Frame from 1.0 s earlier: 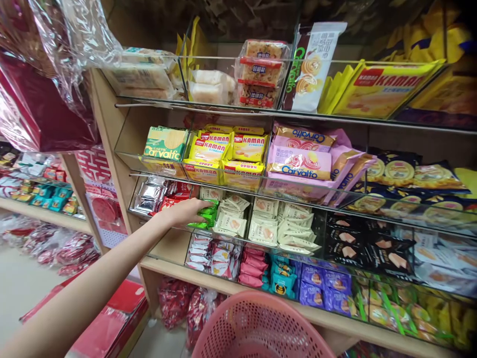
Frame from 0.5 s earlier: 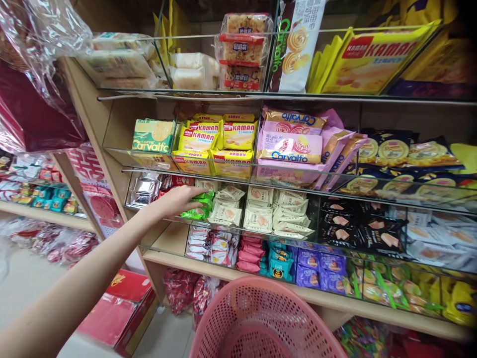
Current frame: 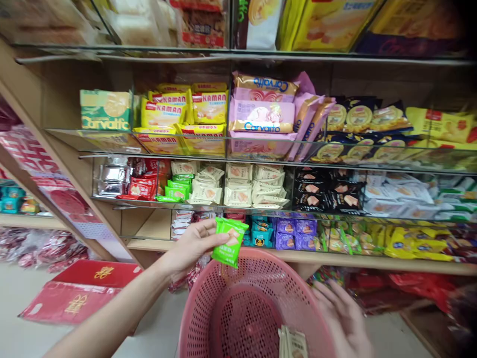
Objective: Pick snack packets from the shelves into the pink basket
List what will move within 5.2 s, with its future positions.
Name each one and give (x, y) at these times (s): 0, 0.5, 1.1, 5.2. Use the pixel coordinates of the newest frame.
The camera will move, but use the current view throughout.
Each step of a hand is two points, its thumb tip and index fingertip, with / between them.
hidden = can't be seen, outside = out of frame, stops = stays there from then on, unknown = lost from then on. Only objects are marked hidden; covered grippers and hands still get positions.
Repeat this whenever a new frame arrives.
green snack packets: (229, 242) (267, 282) (299, 340) hidden
left hand: (231, 238)/(234, 230) (275, 277)/(277, 271) (298, 311)/(294, 320) (277, 213)/(281, 178)
right hand: (324, 305)/(334, 285) (275, 288)/(276, 271) (308, 339)/(297, 330) unknown

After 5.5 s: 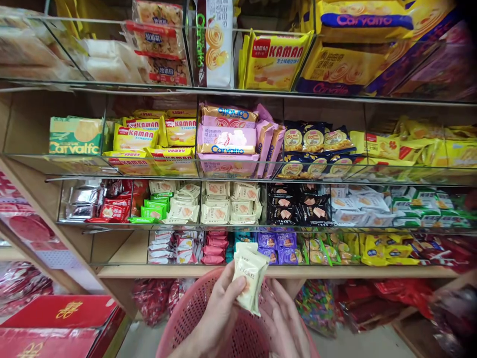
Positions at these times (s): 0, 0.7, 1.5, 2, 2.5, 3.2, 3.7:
stack of cream snack packets: (250, 276) (266, 295) (251, 305) (255, 319) (262, 298) (255, 310) (254, 323)
left hand: (246, 278)/(245, 254) (273, 316)/(257, 278) outside/(248, 258) outside/(256, 277) (262, 323)/(248, 259) (267, 308)/(252, 280) (264, 315)/(261, 304)
right hand: (276, 302)/(275, 279) (284, 294)/(262, 281) (269, 287)/(250, 278) (264, 301)/(250, 281) (278, 290)/(259, 280) (268, 291)/(248, 288) (305, 319)/(293, 305)

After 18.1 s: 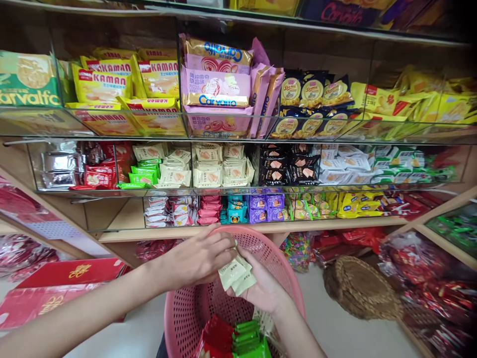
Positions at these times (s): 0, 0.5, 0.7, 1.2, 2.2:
second stack of cream snack packets: (236, 273) (229, 259) (227, 263) (230, 285) (242, 284)
left hand: (223, 267)/(238, 257) (201, 247)/(219, 230) (200, 250)/(219, 234) (218, 275)/(238, 266) (234, 295)/(254, 269)
right hand: (237, 247)/(227, 258) (239, 247)/(221, 256) (239, 246)/(218, 262) (234, 248)/(212, 272) (247, 243)/(228, 267)

